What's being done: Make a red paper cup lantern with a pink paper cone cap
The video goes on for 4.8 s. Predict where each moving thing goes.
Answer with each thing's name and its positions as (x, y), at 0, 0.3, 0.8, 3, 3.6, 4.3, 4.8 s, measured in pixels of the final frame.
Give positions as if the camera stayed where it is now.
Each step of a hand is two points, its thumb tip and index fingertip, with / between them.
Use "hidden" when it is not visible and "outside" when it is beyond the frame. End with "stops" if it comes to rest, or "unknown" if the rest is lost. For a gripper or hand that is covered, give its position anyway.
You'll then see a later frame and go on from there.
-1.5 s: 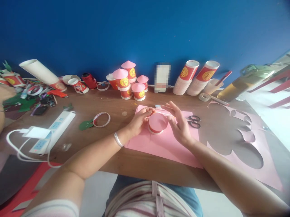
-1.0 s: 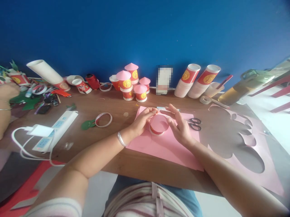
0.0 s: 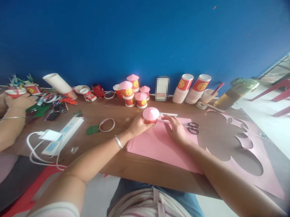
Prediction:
short red paper cup lantern with pink cone cap: (151, 116) (136, 111) (131, 111) (133, 102) stops
translucent bottle of tea: (231, 97) (231, 97) (231, 97) (218, 98) (165, 131) (164, 147) (163, 137)
pale green bottle lid: (246, 84) (246, 84) (246, 84) (237, 83) (168, 126) (171, 140) (164, 125)
left hand: (158, 123)/(157, 117) (143, 116)/(138, 111) (137, 115)/(133, 110) (144, 115)/(145, 100) (171, 137)/(174, 118) (177, 149)/(171, 130) (166, 112)/(164, 108)
right hand: (165, 123)/(162, 115) (164, 124)/(160, 117) (163, 124)/(158, 124) (212, 96)/(221, 85) (161, 137)/(161, 122) (161, 149)/(163, 141) (155, 137)/(161, 120)

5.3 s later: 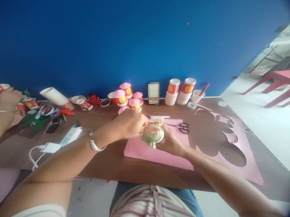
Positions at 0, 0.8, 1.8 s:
translucent bottle of tea: (155, 142) hidden (162, 142)
pale green bottle lid: (153, 133) (153, 131) (122, 124)
left hand: (155, 129)/(143, 128) (157, 125)/(146, 124) (118, 116)/(124, 113)

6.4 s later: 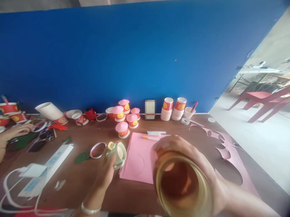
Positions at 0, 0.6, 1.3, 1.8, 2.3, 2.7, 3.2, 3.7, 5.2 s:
translucent bottle of tea: (180, 184) (152, 147) (151, 154) (151, 158) (149, 153) (152, 156) (149, 156) (154, 149) hidden
pale green bottle lid: (117, 155) (141, 141) (148, 142) (148, 146) (145, 144) (149, 144) (145, 147) (150, 140) hidden
left hand: (115, 151)/(116, 144) (147, 152)/(140, 131) (143, 152)/(140, 121) (147, 158)/(142, 124) (155, 157)/(139, 130) (138, 132)/(132, 123) (155, 161)/(142, 129) (140, 140)/(137, 130) (126, 137)/(125, 135)
right hand: (165, 210)/(163, 153) (146, 153)/(147, 137) (143, 163)/(144, 138) (143, 163)/(142, 145) (143, 153)/(147, 137) (144, 163)/(144, 142) (142, 165)/(141, 145) (145, 149)/(148, 137) unknown

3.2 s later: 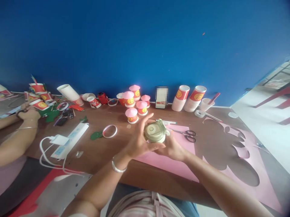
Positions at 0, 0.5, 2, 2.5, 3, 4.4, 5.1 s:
translucent bottle of tea: (157, 142) (162, 137) hidden hidden (227, 104) stops
pale green bottle lid: (155, 132) (161, 126) hidden hidden (239, 94) stops
left hand: (163, 147)/(153, 114) (150, 125)/(146, 115) (134, 121)/(134, 119) (134, 122)/(132, 121) (139, 126)/(140, 126) (134, 121)/(128, 121) (114, 133)/(112, 133)
right hand: (149, 149)/(150, 130) (153, 135)/(158, 124) unknown

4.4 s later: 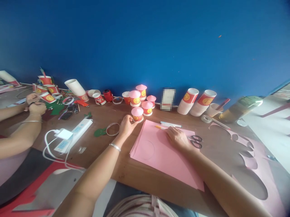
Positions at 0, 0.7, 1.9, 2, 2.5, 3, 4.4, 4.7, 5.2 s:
paper cup rim ring: (113, 129) (114, 130) (147, 139) (152, 141) (160, 148) (160, 147) (164, 154) stops
left hand: (138, 121)/(132, 120) (117, 131)/(115, 131) (144, 145)/(143, 149) (148, 147)/(146, 151) (155, 153)/(156, 157) (143, 139)/(147, 136) stops
right hand: (169, 131)/(167, 134) (169, 132)/(168, 135) (169, 130)/(168, 130) (170, 130)/(169, 131) (170, 129)/(167, 130) (164, 138)/(163, 137) (172, 162)/(169, 165) (171, 163)/(168, 164) (177, 150)/(174, 143)

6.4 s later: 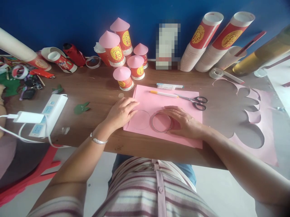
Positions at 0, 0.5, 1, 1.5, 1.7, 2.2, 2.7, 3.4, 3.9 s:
white pen with orange cap: (164, 94) (164, 94) (164, 94) (164, 94) (164, 94) (164, 94) (164, 94) (161, 92) (158, 99)
left hand: (136, 110)/(140, 104) (136, 110)/(139, 104) (135, 111)/(136, 107) (157, 130)/(167, 115) (157, 131)/(168, 116) (157, 131)/(168, 118) (158, 133)/(169, 117) (147, 102)/(149, 101) (149, 104)/(152, 97)
right hand: (167, 131)/(160, 112) (183, 108)/(176, 104) (182, 106)/(175, 104) (184, 106)/(175, 104) (185, 107)/(175, 104) (184, 106)/(176, 104) (171, 97)/(170, 97) (171, 93)/(170, 97) (167, 101)/(166, 101)

